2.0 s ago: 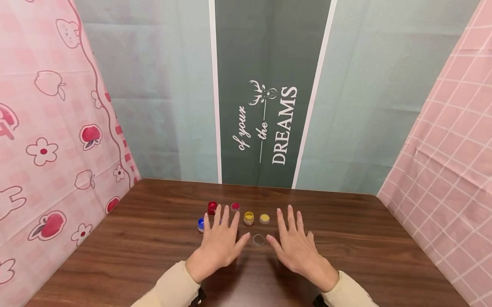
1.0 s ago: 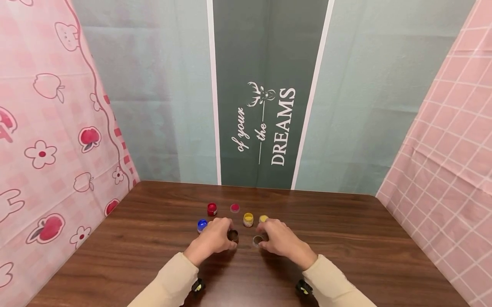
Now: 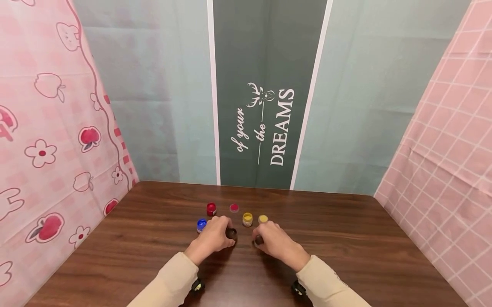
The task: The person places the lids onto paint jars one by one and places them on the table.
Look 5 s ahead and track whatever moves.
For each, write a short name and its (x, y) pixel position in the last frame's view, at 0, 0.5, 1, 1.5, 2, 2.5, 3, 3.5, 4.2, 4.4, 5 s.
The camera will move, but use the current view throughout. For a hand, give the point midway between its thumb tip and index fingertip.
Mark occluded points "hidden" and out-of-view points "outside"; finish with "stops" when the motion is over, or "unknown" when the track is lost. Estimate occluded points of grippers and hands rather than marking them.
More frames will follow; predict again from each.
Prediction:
brown paint jar: (231, 235) (236, 235) (241, 238) (241, 238) (241, 239) stops
clear lid with brown paint: (258, 240) (261, 236) (253, 235) (249, 237) stops
left hand: (237, 240) (242, 240) (246, 244) (249, 247) (250, 249) stops
right hand: (260, 246) (262, 241) (256, 239) (252, 241) (251, 243) (251, 244) (250, 243) (250, 243) (253, 238) (253, 240) (250, 244)

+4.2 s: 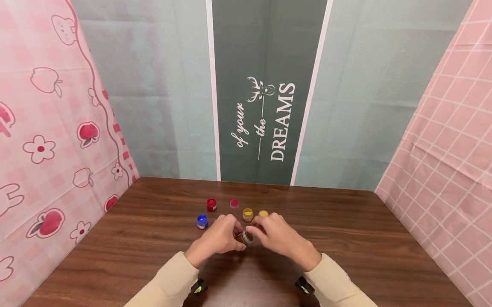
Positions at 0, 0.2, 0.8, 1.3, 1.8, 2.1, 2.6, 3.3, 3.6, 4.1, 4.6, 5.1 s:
right hand: (253, 234) (253, 236) (250, 240) (253, 241) (252, 238) (254, 245) (251, 243) (249, 239) (251, 240) (254, 243) (250, 239) (251, 234)

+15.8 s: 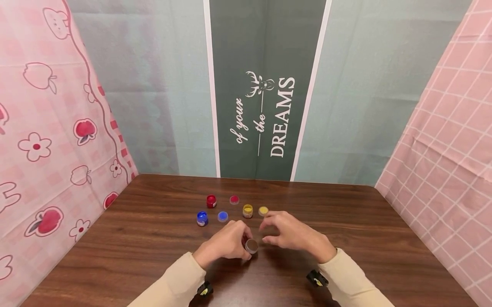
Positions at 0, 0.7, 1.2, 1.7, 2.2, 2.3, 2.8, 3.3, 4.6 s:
left hand: (255, 255) (255, 256) (254, 255) (249, 246) (214, 216) (211, 216) (207, 222) stops
right hand: (267, 239) (268, 240) (269, 241) (267, 242) (267, 243) (266, 243) (263, 243) (255, 236) (225, 224)

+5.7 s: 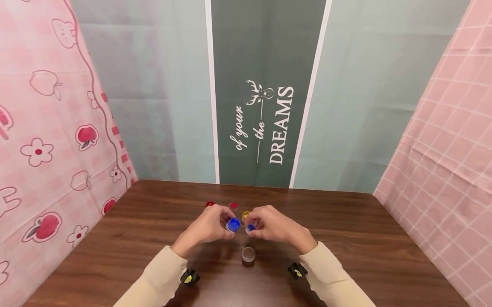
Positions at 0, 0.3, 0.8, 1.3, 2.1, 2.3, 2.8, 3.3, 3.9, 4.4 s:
blue paint jar: (233, 225) (238, 226) (242, 227) (243, 231) stops
left hand: (238, 232) (243, 233) (246, 235) (250, 237) (249, 241) stops

